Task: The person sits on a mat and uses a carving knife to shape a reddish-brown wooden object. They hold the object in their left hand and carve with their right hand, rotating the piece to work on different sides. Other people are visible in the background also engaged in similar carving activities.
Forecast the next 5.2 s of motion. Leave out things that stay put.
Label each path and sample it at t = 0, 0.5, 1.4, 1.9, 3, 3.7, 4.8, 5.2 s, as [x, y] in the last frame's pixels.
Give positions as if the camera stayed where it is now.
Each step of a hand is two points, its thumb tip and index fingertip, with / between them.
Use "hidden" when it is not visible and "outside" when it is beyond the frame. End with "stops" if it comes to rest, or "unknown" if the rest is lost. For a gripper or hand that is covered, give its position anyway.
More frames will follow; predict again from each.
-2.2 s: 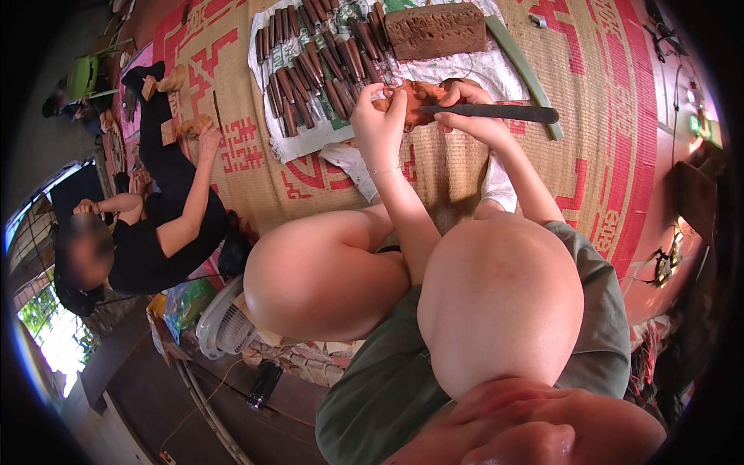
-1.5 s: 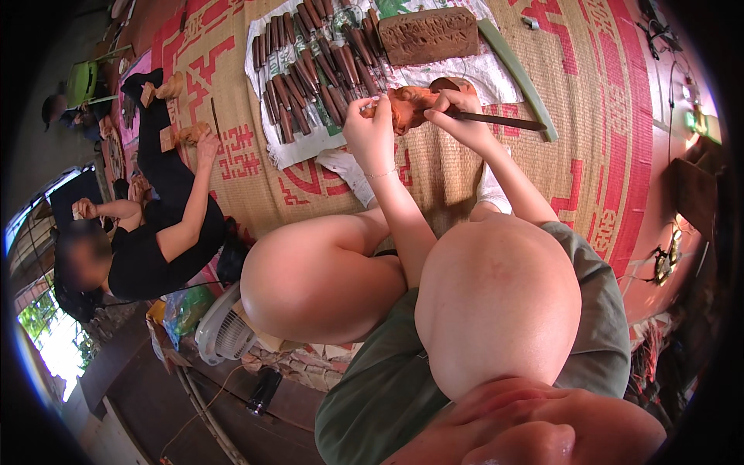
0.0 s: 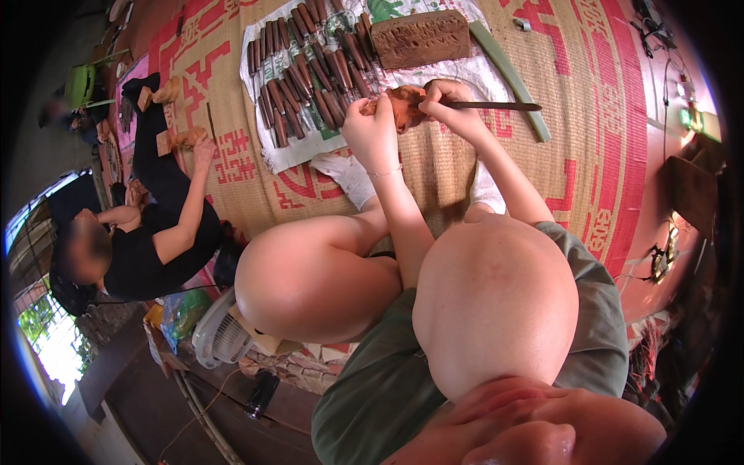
reddish-brown wooden figurine: [406, 105] [412, 103] [416, 101] [417, 101] [427, 100] [425, 101] [415, 103] [412, 104]
long dark carving knife: [482, 106] [492, 106] [493, 117] [493, 122] [510, 112] [510, 103] [492, 107] [489, 101]
left hand: [383, 95]/[369, 103] [386, 91]/[373, 100] [394, 91]/[379, 96] [395, 91]/[380, 96] [403, 87]/[385, 91] [400, 87]/[383, 91] unknown
right hand: [421, 103]/[434, 108] [432, 103]/[442, 106] [432, 101]/[437, 102] [432, 101]/[438, 102] [449, 88]/[455, 94] [449, 85]/[456, 91] [432, 101]/[439, 102] [428, 101]/[435, 103]

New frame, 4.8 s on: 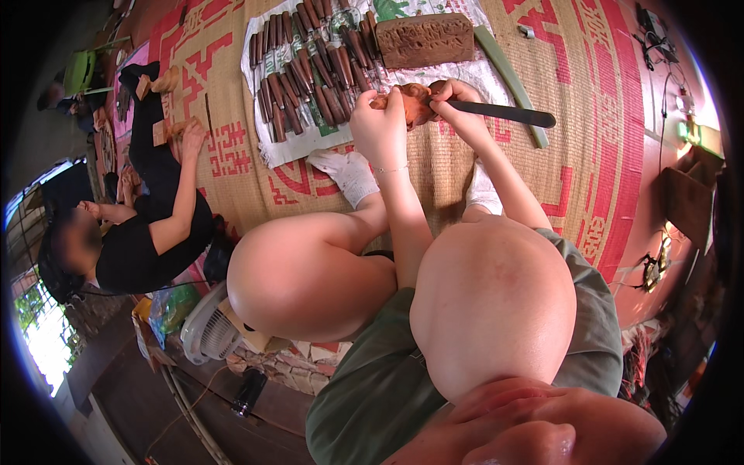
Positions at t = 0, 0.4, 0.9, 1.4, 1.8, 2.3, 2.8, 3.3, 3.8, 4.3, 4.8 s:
long dark carving knife: [493, 110] [490, 104] [494, 109] [490, 104] [502, 108] [495, 107] [504, 84] [500, 84] [506, 112] [522, 106] [504, 118]
right hand: [433, 101]/[441, 103] [429, 101]/[436, 103] [434, 96]/[440, 101] [428, 100]/[435, 102] [445, 91]/[449, 93] [435, 98]/[442, 102] [443, 89]/[449, 95] [441, 92]/[450, 98] [444, 102]/[455, 103] [462, 93]/[472, 94] [448, 117]/[454, 113]

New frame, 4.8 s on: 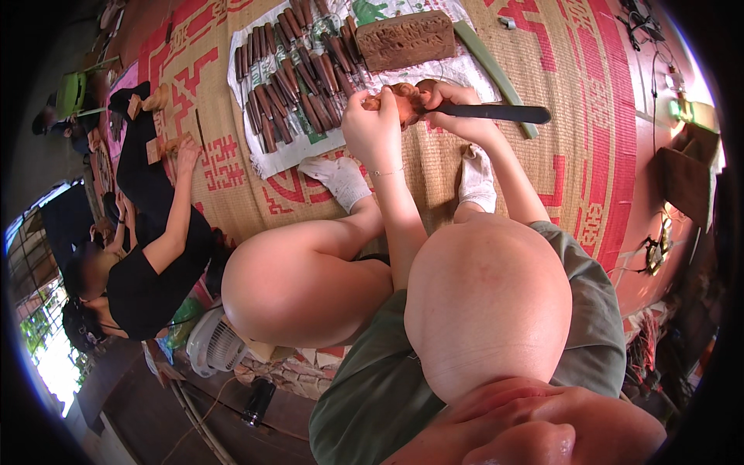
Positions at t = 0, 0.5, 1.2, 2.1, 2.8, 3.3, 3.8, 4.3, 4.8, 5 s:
reddish-brown wooden figurine: [407, 102] [405, 104] [408, 100] [414, 84] [406, 84] [426, 86] [417, 91] [405, 94] [412, 95] [417, 98]
long dark carving knife: [488, 112] [483, 107] [487, 115] [495, 125] [495, 131] [513, 130] [499, 126] [489, 124] [484, 112] [504, 124]
left hand: [385, 90]/[368, 96] [378, 96]/[363, 96] [388, 89]/[360, 89] [431, 73]/[418, 74] [426, 75]/[415, 80] [442, 78]/[431, 79] [420, 84]/[401, 81] [407, 82]/[394, 79] [424, 88]/[407, 81] [439, 91]/[425, 87]
right hand: [432, 116]/[438, 111] [441, 116]/[451, 117] [431, 113]/[438, 109] [450, 114]/[458, 111] [447, 114]/[451, 115] [445, 113]/[450, 110] [436, 83]/[417, 75] [426, 115]/[431, 111] [433, 120]/[439, 123] [445, 116]/[449, 119]

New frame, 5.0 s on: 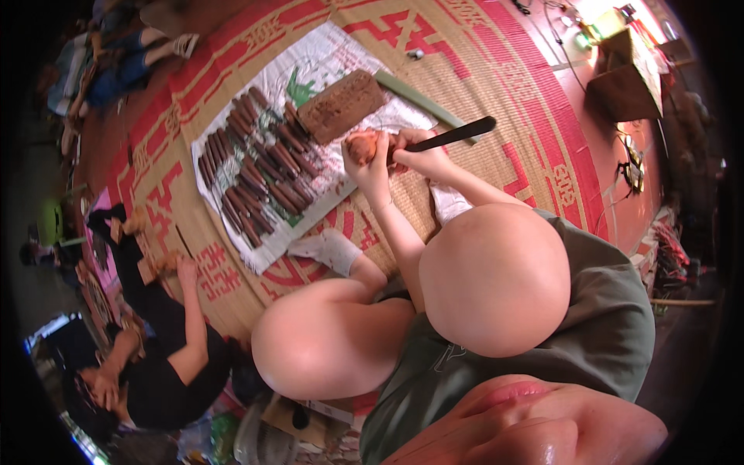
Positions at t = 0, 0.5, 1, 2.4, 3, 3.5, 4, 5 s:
long dark carving knife: [446, 137] [444, 144] [432, 147] [431, 144] [442, 141] [434, 139] stops
left hand: [383, 134]/[371, 136] [362, 136]/[359, 127] [335, 154]/[334, 140] [331, 154]/[333, 140] [340, 148]/[343, 137] [335, 149]/[338, 136] [338, 147]/[340, 135] [350, 148]/[337, 133]

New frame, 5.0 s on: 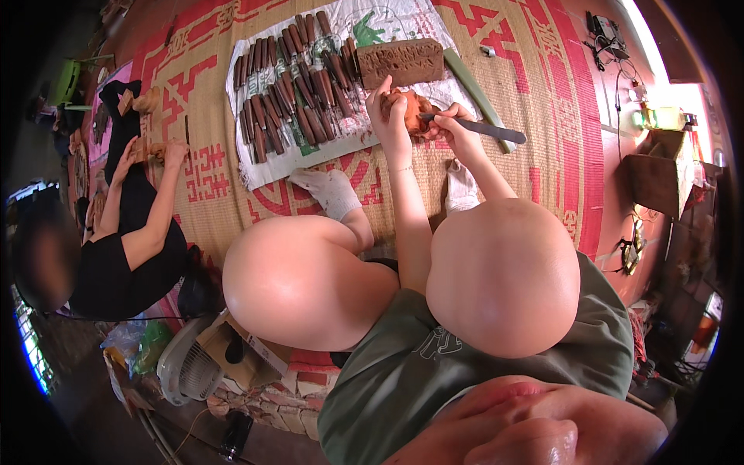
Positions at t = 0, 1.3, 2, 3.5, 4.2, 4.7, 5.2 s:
reddish-brown wooden figurine: [413, 112] [425, 115] [430, 110] [399, 125] [415, 133] [402, 148] [421, 151]
long dark carving knife: [477, 127] [490, 129] [500, 122] [524, 111] [580, 137] [530, 160] [523, 160]
left hand: [399, 98]/[390, 80] [417, 95]/[406, 76] [436, 100]/[428, 79] [363, 103]/[369, 94] [404, 99]/[377, 90] [410, 130]/[389, 111] [437, 148]/[403, 136]
right hand: [439, 117]/[445, 118] [449, 117]/[454, 119] [453, 113]/[459, 114] [486, 116]/[485, 115] [531, 110]/[522, 104] [479, 147]/[469, 148] [481, 136]/[478, 132]

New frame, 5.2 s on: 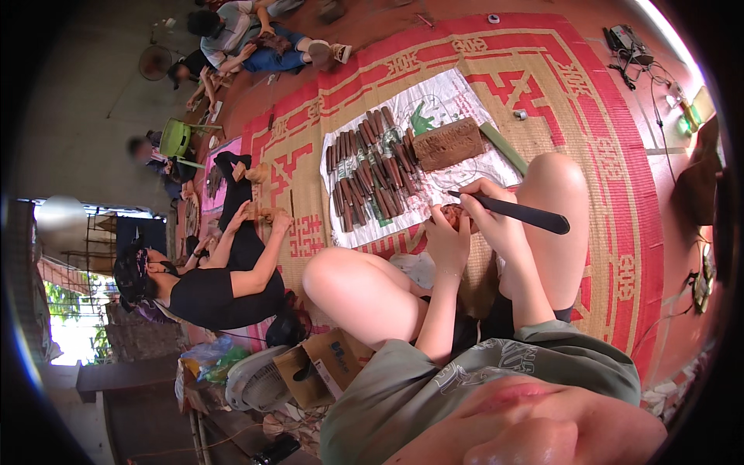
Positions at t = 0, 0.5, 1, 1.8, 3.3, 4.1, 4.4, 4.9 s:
reddish-brown wooden figurine: [453, 217] [454, 217] [440, 227] [435, 218] [426, 214] stops
long dark carving knife: [509, 209] [493, 196] [491, 175] [491, 178] [461, 176] [458, 171] [463, 169] [446, 171]
left hand: [464, 214]/[440, 207] [443, 213]/[435, 212] [413, 229]/[414, 240] [417, 219]/[427, 231] [413, 215]/[420, 224] stops
right hand: [468, 197]/[467, 195] [460, 202]/[460, 197] [457, 197]/[461, 197] [461, 195]/[460, 197] [441, 203]/[446, 201] [441, 200]/[445, 200] [443, 196]/[448, 195] [434, 207]/[438, 204]

